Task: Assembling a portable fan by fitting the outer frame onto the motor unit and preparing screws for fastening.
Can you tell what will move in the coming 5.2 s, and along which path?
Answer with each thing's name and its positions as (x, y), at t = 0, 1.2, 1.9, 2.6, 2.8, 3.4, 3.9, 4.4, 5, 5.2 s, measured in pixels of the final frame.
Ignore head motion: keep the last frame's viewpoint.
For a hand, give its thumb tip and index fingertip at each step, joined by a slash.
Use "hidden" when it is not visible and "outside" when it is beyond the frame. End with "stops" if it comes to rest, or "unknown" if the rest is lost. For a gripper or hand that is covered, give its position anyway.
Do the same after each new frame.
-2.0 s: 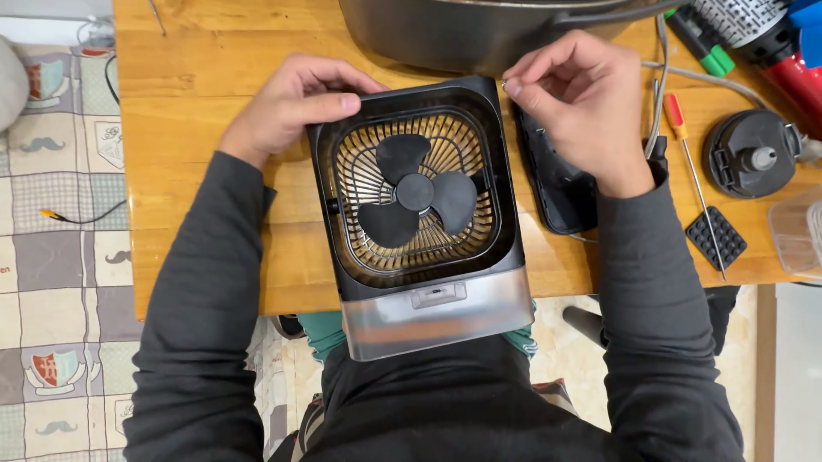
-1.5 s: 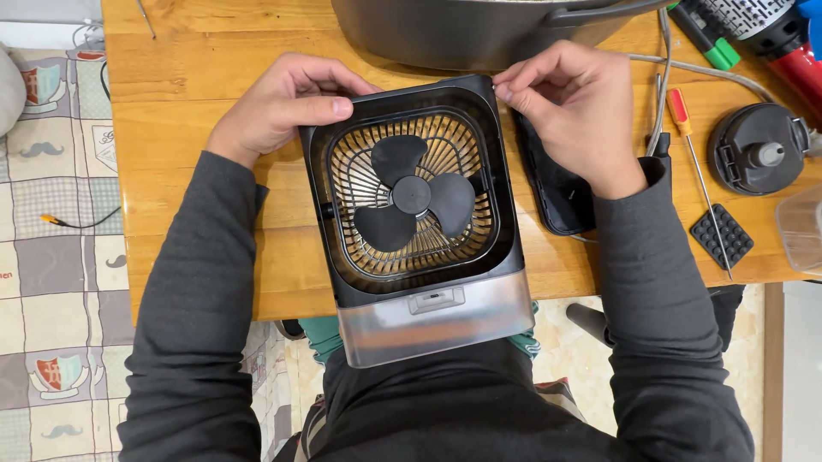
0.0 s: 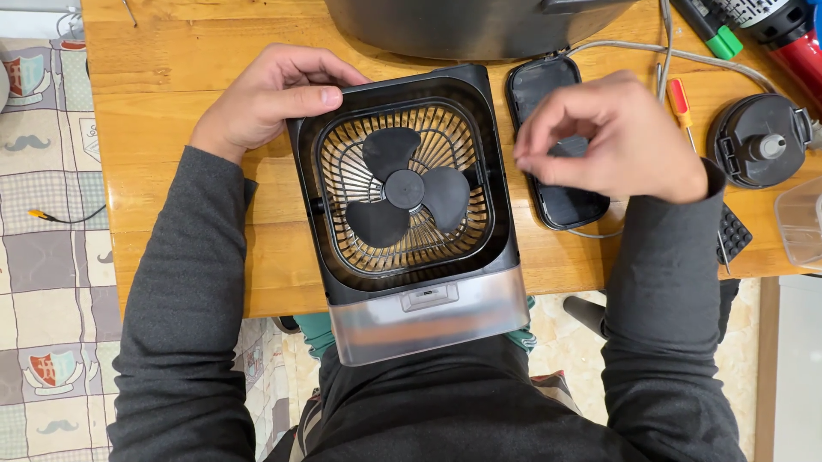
small silver screw: hidden (535, 123) (535, 121) (519, 204) (513, 236) (515, 249) hidden hidden hidden hidden
small silver screw: hidden (555, 143) (555, 143) (555, 143) (555, 143) (555, 143) (555, 143) (556, 136) (493, 189) (458, 219)
left hand: (341, 98)/(365, 86) (341, 98)/(365, 85) (342, 88)/(363, 71) (338, 96)/(345, 74) (330, 96)/(333, 69) (329, 94)/(334, 72) (329, 96)/(334, 73) (323, 73)/(331, 62) (385, 115)/(381, 125) (446, 211)/(452, 203)
right hand: (519, 162)/(536, 157) (549, 132)/(568, 126) (549, 123)/(547, 118) (531, 207)/(526, 210) (523, 240)/(520, 238) (523, 250)/(513, 249) (524, 250)/(515, 244) (563, 142)/(559, 128) (516, 170)/(566, 170) (472, 218)/(540, 212)

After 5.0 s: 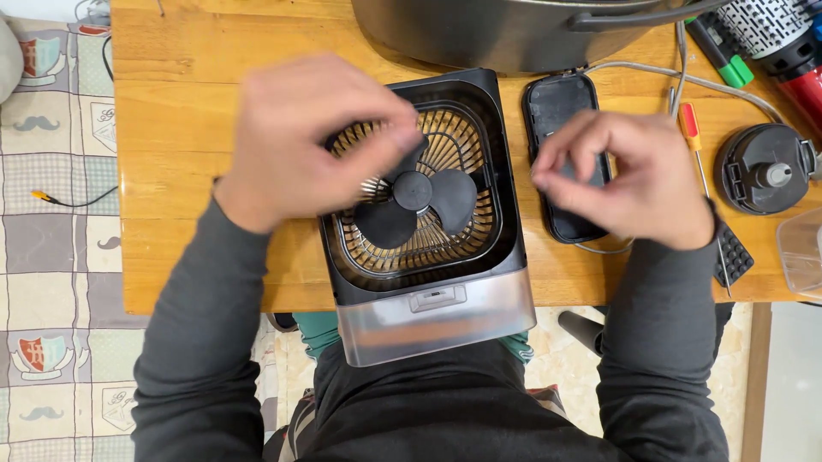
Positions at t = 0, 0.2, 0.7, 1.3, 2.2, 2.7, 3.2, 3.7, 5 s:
small silver screw: (512, 199) (479, 226) (464, 214) (299, 113) (303, 113) (301, 115) (301, 109) hidden hidden
small silver screw: (551, 135) (551, 135) (551, 135) hidden hidden hidden hidden hidden (466, 222)
left hand: (416, 120)/(410, 129) (469, 218)/(475, 210) (450, 203)/(448, 202) (290, 112)/(286, 110) (299, 115)/(297, 115) (294, 116)/(294, 117) (295, 112)/(294, 108) (298, 101)/(297, 85) (445, 213)/(455, 219)
right hand: (534, 182)/(585, 185) (490, 226)/(559, 224) (483, 217)/(541, 220) (540, 135)/(594, 154) (536, 138)/(590, 157) (534, 139)/(588, 158) (537, 138)/(592, 157) (565, 123)/(587, 133) (470, 223)/(539, 221)

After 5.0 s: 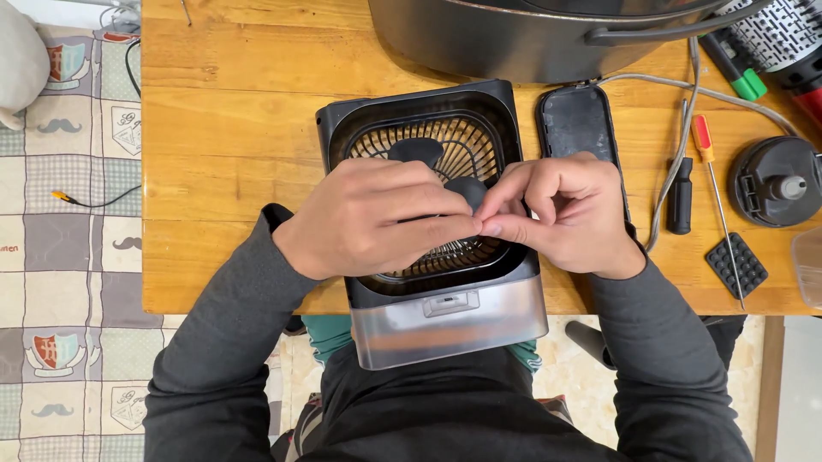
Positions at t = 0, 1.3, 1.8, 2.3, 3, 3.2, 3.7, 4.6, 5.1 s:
small silver screw: (479, 226) (339, 217) stops
left hand: (461, 215)/(471, 221) (318, 220)/(322, 218) (320, 220)/(332, 217) (322, 222)/(331, 208) (323, 217)/(331, 211) (329, 216)/(331, 212) (328, 226)/(331, 217) stops
right hand: (484, 226)/(553, 225) (522, 185)/(582, 198) (523, 182)/(584, 197) (524, 181)/(585, 196) (526, 180)/(585, 195) (526, 180)/(586, 194) (525, 181)/(586, 196) (532, 178)/(592, 194) (581, 209)/(614, 199)

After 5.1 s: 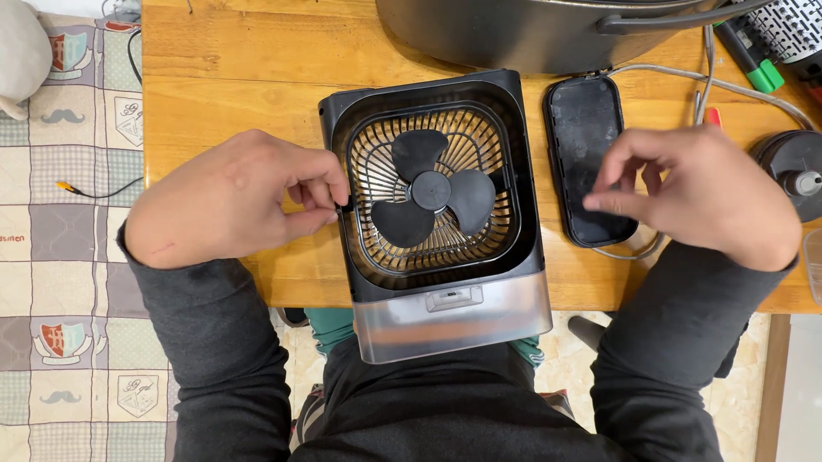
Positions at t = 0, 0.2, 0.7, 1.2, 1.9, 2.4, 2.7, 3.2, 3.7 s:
small silver screw: hidden (593, 204) (591, 201) hidden hidden (352, 287) (352, 285) hidden hidden
left hand: (328, 216)/(330, 208) (327, 218)/(327, 203) (349, 214)/(342, 196) (488, 354)/(500, 338) (424, 366)/(437, 347) (336, 282)/(347, 283) (340, 287)/(351, 291) (338, 286)/(355, 290) (344, 288)/(358, 292)
right hand: (589, 203)/(623, 193) (604, 217)/(603, 195) (609, 208)/(599, 197) (517, 313)/(583, 303) (517, 357)/(571, 357) (601, 227)/(615, 266) (597, 227)/(609, 265) stops

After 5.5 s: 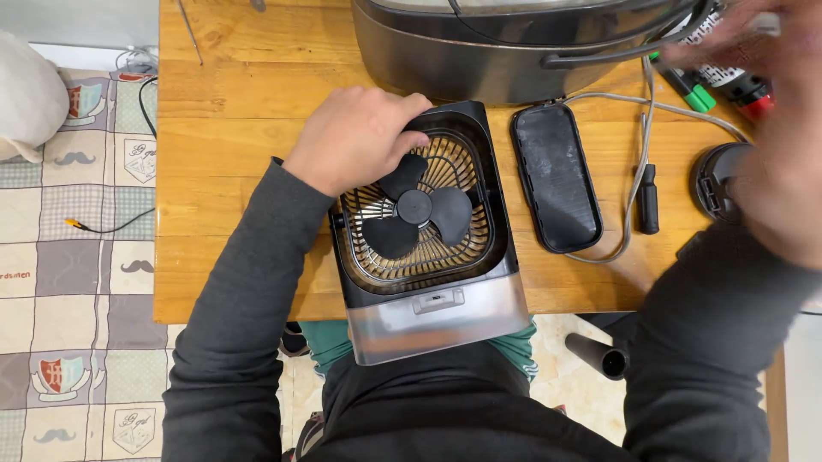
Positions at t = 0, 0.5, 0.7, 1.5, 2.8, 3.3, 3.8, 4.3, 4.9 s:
long screwdriver with red and yellow handle: hidden (558, 47) (555, 47) (534, 55) (526, 66) (521, 74) (514, 82) (556, 32) (550, 36)
right hand: (782, 39)/(719, 31) (591, 3)/(588, 8) (585, 9)/(564, 37) (548, 19)/(554, 34) (521, 31)/(560, 39) (534, 33)/(548, 25) (516, 35)/(544, 44) (513, 41)/(543, 51) (505, 56)/(527, 57)

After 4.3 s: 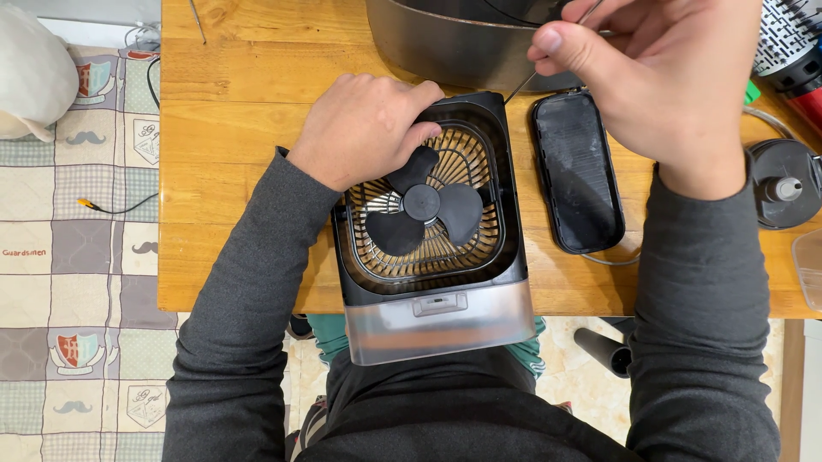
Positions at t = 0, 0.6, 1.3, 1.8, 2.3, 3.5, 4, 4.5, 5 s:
long screwdriver with red and yellow handle: (586, 15) (578, 21) (573, 21) (570, 23) (570, 24) (563, 22) (580, 22) (591, 13) (580, 14)
right hand: (536, 26)/(569, 38) (526, 42)/(550, 44) (524, 49)/(552, 50) (517, 63)/(544, 33) (520, 53)/(553, 53) (507, 48)/(551, 43) (523, 31)/(558, 22) (706, 14)/(647, 22) outside/(621, 22)

